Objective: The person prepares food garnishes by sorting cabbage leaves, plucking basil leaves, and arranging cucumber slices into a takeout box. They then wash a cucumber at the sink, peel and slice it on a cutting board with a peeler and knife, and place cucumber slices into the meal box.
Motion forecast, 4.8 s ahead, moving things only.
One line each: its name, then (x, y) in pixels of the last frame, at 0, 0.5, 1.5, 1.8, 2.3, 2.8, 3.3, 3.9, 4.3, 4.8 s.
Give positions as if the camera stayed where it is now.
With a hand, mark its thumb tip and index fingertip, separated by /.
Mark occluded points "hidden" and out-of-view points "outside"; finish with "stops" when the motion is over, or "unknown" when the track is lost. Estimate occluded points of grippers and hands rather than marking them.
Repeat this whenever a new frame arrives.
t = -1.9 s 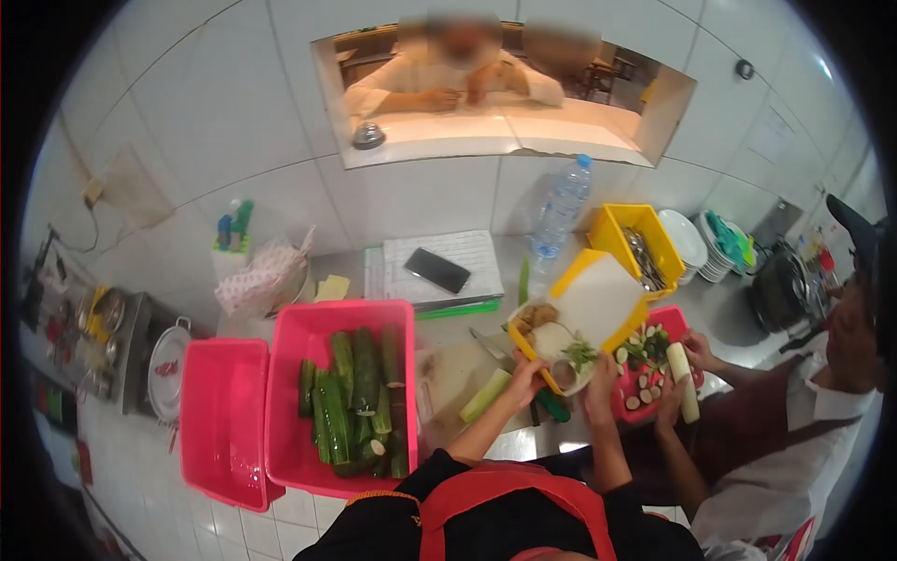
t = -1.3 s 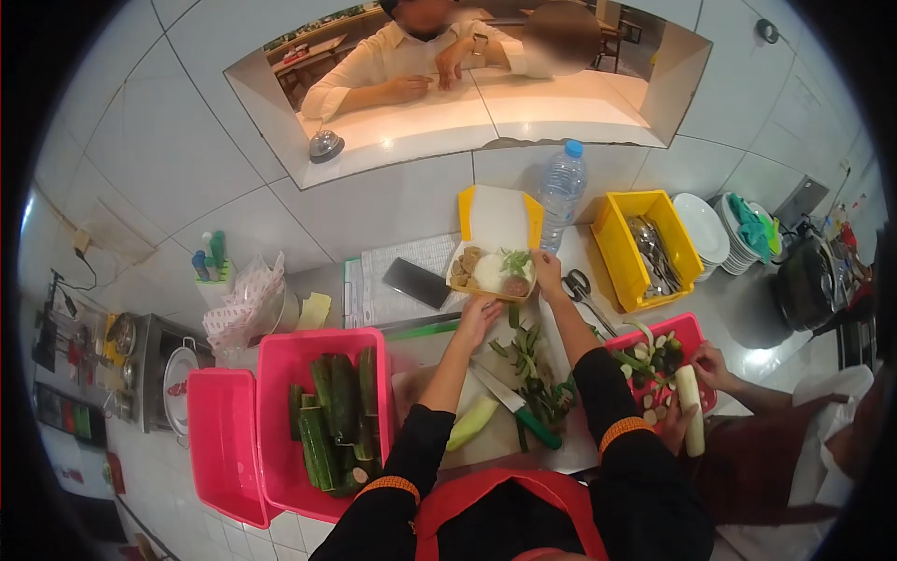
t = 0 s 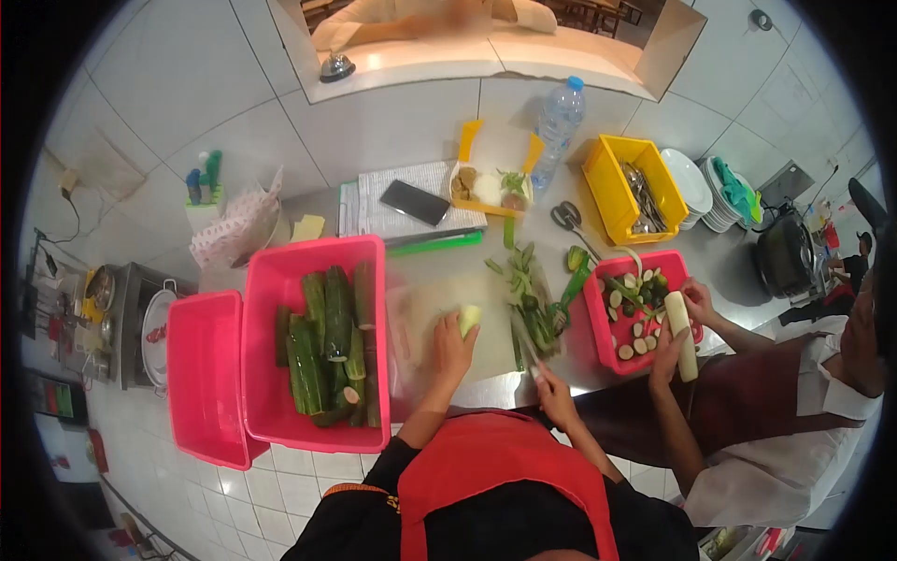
green-handled knife: (533, 356) (516, 349) (516, 357) (507, 345) (521, 349) (510, 360) (497, 343) (509, 361) (498, 350) (524, 327)
right hand: (538, 382)/(537, 366) (532, 381)/(528, 356) (535, 390)/(526, 362) (520, 370)/(512, 344) (534, 378)/(530, 353) (530, 391)/(521, 363) (514, 368)/(505, 345) (529, 393)/(520, 367) (515, 378)/(504, 353) (537, 367)/(534, 341)

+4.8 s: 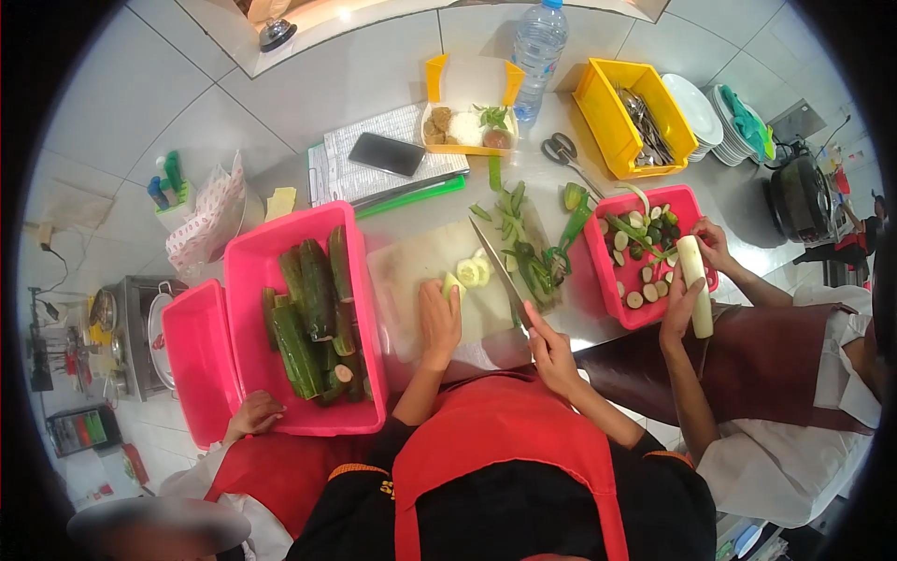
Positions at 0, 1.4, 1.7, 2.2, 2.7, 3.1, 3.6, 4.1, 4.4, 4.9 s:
green-handled knife: (513, 288) (502, 334) (498, 320) (495, 330) (484, 318) (550, 267) (548, 238) stops
peeled cucumber piece: (451, 288) (450, 293) (447, 293) (449, 288) (449, 290) (450, 293) (447, 301) (446, 309) stops
small bunch of cucumber slices: hidden hidden hidden hidden (466, 272) (466, 272) (460, 283) (439, 262) (439, 260) (494, 238)
left hand: (455, 289)/(442, 286) (449, 296)/(432, 284) (450, 297)/(438, 296) (451, 294)/(438, 293) (453, 293)/(440, 291) (459, 293)/(436, 278) (470, 294)/(452, 272) (453, 275)/(439, 253) (443, 268)/(434, 245) (482, 247)/(480, 226)
right hand: (532, 331)/(527, 302) (515, 344)/(504, 323) (522, 348)/(513, 322) (527, 360)/(513, 334) (510, 344)/(494, 317) (549, 283)/(550, 258) (470, 290)/(456, 267) (481, 282)/(480, 272) (472, 291)/(478, 274) (504, 239)/(503, 237)

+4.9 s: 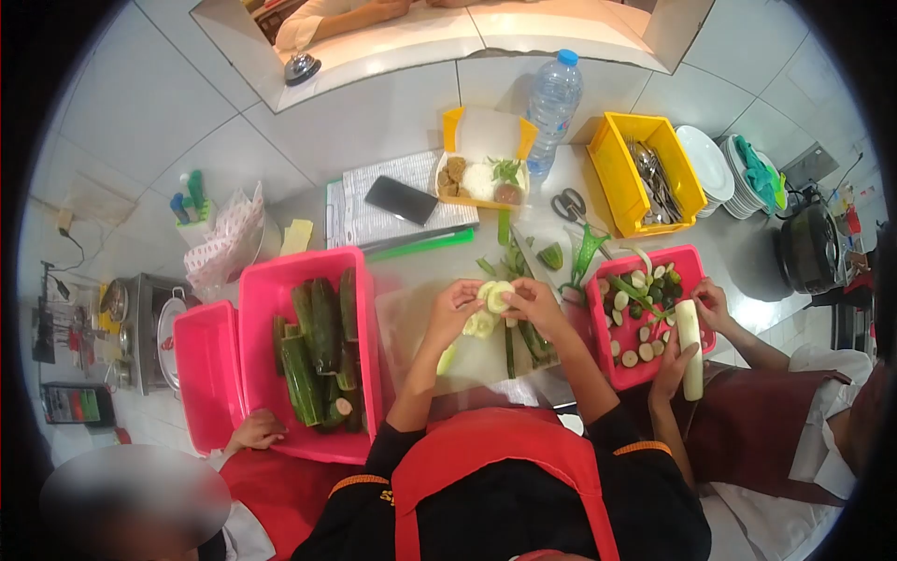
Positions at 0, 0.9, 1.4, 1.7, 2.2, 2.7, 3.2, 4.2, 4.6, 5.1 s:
small bunch of cucumber slices: (495, 296) (497, 163) (502, 175) stops
single cucumber slice: hidden (467, 321) (467, 321) (467, 321) (467, 321) (467, 321) (461, 322) outside outside outside
left hand: (483, 304)/(482, 283) (454, 187)/(453, 179) (488, 231)/(485, 222) (484, 210)/(477, 209) (478, 204)/(472, 208) (473, 215)/(469, 220) (445, 325)/(443, 318) (442, 380)/(439, 373) (445, 484)/(441, 476) (526, 558)/(524, 557)
right hand: (504, 298)/(503, 296) (500, 162)/(504, 152) (518, 176)/(528, 173) (534, 170)/(539, 164) (523, 166)/(524, 168) (542, 182)/(546, 178) (466, 326)/(470, 314) outside outside outside

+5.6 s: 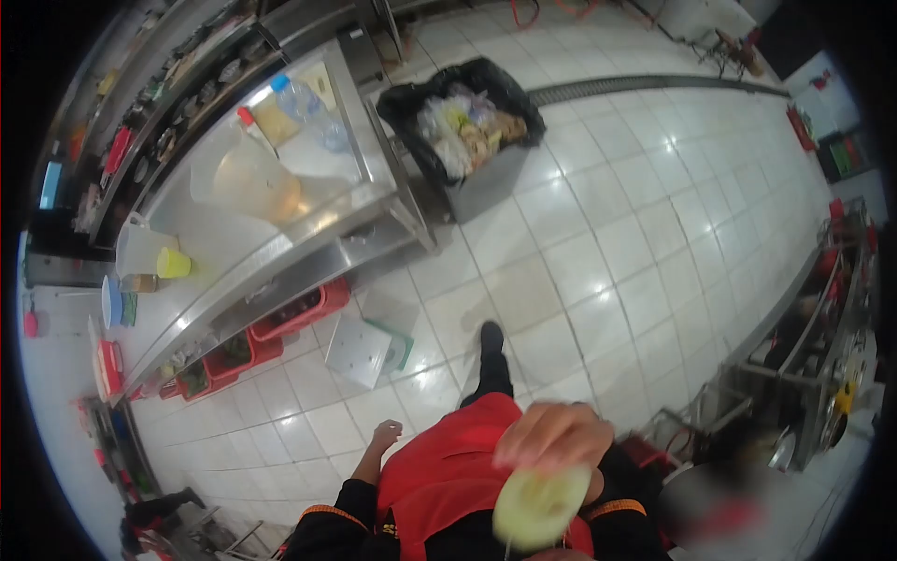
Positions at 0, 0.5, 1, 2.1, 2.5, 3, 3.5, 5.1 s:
single cucumber slice: (541, 505) (621, 88) (402, 28) hidden hidden hidden hidden hidden
left hand: (400, 427)/(399, 429) (386, 363)/(388, 369) (373, 331)/(375, 338) (494, 271)/(485, 273) (536, 414)/(533, 402) (506, 511)/(515, 500) (532, 557)/(535, 550) outside
right hand: (539, 487)/(539, 468) (604, 69)/(612, 67) (404, 12)/(400, 6) (510, 412)/(494, 424) (443, 491)/(445, 493) (466, 529)/(461, 524) outside outside

